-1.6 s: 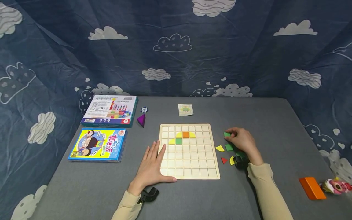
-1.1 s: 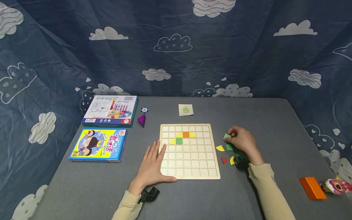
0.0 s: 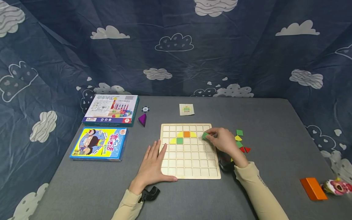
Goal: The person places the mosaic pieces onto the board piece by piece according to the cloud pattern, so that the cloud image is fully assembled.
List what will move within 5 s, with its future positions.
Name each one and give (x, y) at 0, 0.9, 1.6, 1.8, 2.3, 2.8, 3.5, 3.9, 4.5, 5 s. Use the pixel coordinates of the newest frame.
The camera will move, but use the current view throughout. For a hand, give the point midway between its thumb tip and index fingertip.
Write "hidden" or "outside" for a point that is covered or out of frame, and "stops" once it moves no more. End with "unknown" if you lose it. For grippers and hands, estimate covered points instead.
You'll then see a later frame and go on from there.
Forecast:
green square mosaic tile: (205, 136) (187, 141) stops
right hand: (210, 135) (193, 139) (192, 138) (192, 139) (193, 140) (201, 136) (232, 139) (235, 146) stops

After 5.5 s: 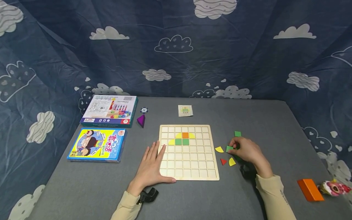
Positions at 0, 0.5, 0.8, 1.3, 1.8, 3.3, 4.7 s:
green square mosaic tile: (229, 149) (229, 149) (227, 143) (211, 143) (196, 143) (192, 142) (193, 142)
right hand: (234, 149) (234, 148) (231, 144) (216, 143) (203, 142) (198, 139) (229, 141)

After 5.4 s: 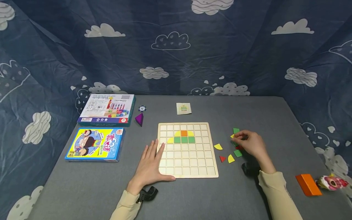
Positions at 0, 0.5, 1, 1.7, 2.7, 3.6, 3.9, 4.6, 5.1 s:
yellow quarter-circle mosaic tile: (233, 136) (233, 136) (234, 135) (224, 134) (199, 138) stops
right hand: (237, 138) (239, 137) (237, 135) (226, 134) (204, 137) (202, 138) (202, 138) (205, 140) (209, 138)

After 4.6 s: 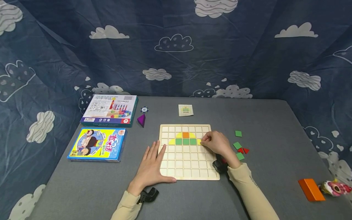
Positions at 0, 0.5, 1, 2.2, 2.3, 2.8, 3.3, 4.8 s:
yellow quarter-circle mosaic tile: (220, 149) (220, 149) (220, 149) (221, 150) (221, 150) (220, 145) (203, 144) (171, 148)
right hand: (207, 142) (210, 141) (223, 144) (226, 150) (226, 150) (224, 145) (207, 145) (178, 146)

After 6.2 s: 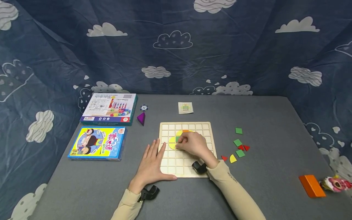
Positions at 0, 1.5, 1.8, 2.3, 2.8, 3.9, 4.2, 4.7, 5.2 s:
green square mosaic tile: (239, 131) (239, 130) (238, 131) (237, 132) (219, 134) (180, 146) stops
right hand: (183, 144) (242, 130) (243, 131) (241, 132) (224, 134) (187, 145) stops

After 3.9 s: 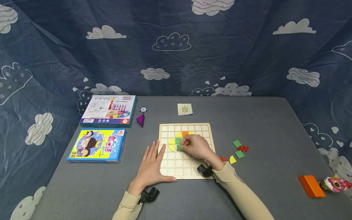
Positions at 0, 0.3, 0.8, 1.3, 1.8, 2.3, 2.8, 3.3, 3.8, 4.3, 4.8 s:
green square mosaic tile: (237, 144) (237, 144) (237, 144) (237, 144) (237, 144) (237, 144) (237, 144) (236, 141) (233, 140) (213, 141) (193, 147)
right hand: (186, 146) (185, 146) (185, 145) (186, 147) (195, 146) (226, 139) (240, 141) (240, 142) (236, 140) (218, 142) (200, 145)

